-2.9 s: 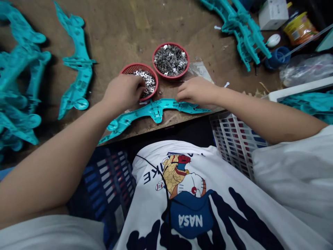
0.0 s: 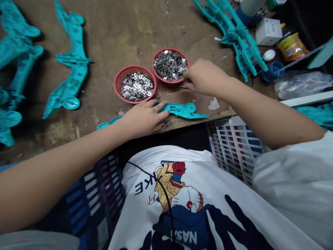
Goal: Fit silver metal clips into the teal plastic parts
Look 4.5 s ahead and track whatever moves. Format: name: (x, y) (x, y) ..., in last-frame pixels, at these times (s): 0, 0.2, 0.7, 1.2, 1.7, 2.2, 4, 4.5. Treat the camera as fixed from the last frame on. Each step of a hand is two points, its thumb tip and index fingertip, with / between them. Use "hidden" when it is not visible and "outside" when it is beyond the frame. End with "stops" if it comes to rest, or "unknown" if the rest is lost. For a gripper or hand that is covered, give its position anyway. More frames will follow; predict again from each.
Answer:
teal plastic part: (155, 113) (155, 112) (156, 112) (157, 113) (157, 112) (157, 112) (208, 49) (208, 49)
teal plastic part: (76, 60) (76, 60) (76, 60) (76, 60) (76, 60) (76, 60) (125, 115) (165, 110)
thin metal pick tool: (183, 87) (182, 88) (178, 89) (175, 90) (170, 91) (170, 91) hidden hidden
left hand: (162, 121)/(165, 114) (163, 119)/(164, 115) (161, 117)/(168, 104) (160, 117)/(168, 102) (159, 119)/(171, 107) (161, 118)/(173, 106) (182, 158)/(181, 119) (164, 142)/(174, 119)
right hand: (184, 87)/(182, 86) (191, 90)/(187, 88) (187, 108)/(184, 107) (193, 106)/(190, 104) (174, 102)/(171, 101) (177, 103)/(174, 103) (167, 118)/(152, 103) (179, 73)/(177, 72)

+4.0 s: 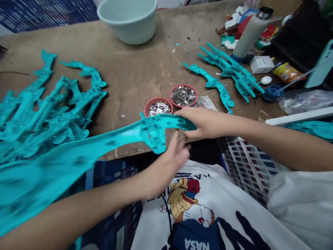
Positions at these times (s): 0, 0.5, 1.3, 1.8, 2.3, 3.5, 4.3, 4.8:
teal plastic part: (152, 131) (179, 127) (175, 131) (175, 131) (175, 131) (177, 128) stops
left hand: (193, 160)/(193, 133) (178, 155)/(187, 135) (168, 119)/(165, 118) (161, 115)/(163, 118) (164, 112)/(165, 112) (178, 133)/(184, 133) stops
right hand: (181, 132)/(171, 122) (190, 99)/(189, 99) (188, 94)/(185, 93) (186, 112)/(185, 113) (189, 118)/(186, 117) (193, 125)/(193, 123) (193, 125)/(191, 123) (193, 124)/(193, 122)

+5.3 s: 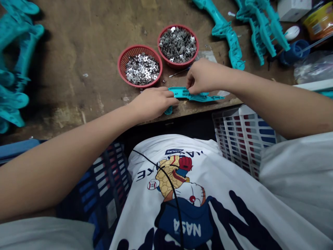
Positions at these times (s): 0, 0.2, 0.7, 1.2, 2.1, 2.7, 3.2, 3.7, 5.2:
teal plastic part: (168, 97) (168, 97) (168, 97) (167, 98) (164, 103) (162, 104) (163, 104) (163, 100) (163, 101)
left hand: (169, 103)/(175, 106) (169, 103)/(175, 106) (169, 102)/(175, 106) (170, 98)/(174, 96) (171, 114)/(176, 103) (170, 116)/(176, 104) (168, 117)/(178, 103) (168, 114)/(175, 99) (171, 103)/(179, 96)
right hand: (190, 91)/(190, 90) (189, 93)/(190, 90) (189, 93)/(192, 90) (187, 95)/(186, 96) (175, 84)/(177, 78) (178, 96)/(177, 94) (179, 99)/(178, 99) unknown

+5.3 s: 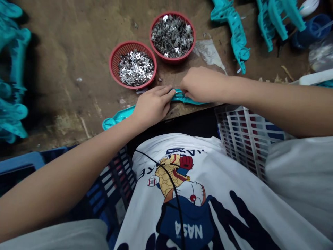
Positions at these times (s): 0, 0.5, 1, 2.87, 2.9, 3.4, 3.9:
teal plastic part: (162, 100) (164, 99) (163, 99) (216, 7) (216, 9) outside outside
teal plastic part: hidden hidden hidden outside outside hidden (129, 54)
left hand: (168, 103)/(178, 93) (168, 103)/(178, 94) (167, 101)/(177, 95) outside outside unknown
right hand: (189, 92)/(190, 96) (182, 80)/(176, 79) (179, 84)/(174, 83) (219, 46)/(239, 25) (220, 46)/(239, 24) (144, 37)/(150, 33) (153, 76)/(160, 81)

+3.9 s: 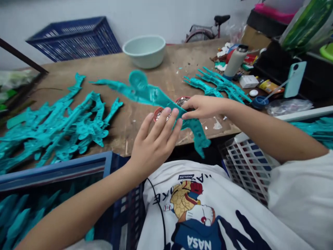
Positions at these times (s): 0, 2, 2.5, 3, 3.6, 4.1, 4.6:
teal plastic part: (174, 111) (173, 136) (173, 136) (173, 136) (174, 135) stops
left hand: (169, 137)/(183, 118) (164, 118)/(165, 121) (166, 119)/(167, 120) (173, 124)/(175, 127) (179, 138)/(183, 142) stops

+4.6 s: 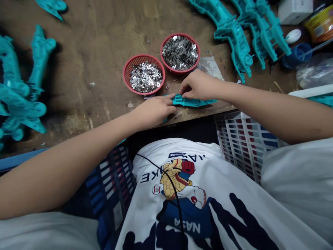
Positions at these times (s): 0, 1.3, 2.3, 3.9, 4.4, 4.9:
small silver metal clip: hidden (168, 90) (176, 101) hidden hidden (172, 99)
left hand: (168, 111)/(173, 116) (177, 91)/(164, 84) unknown
right hand: (181, 99)/(179, 98) (171, 92)/(163, 92) (176, 102)/(180, 107) (181, 103)/(182, 106) unknown

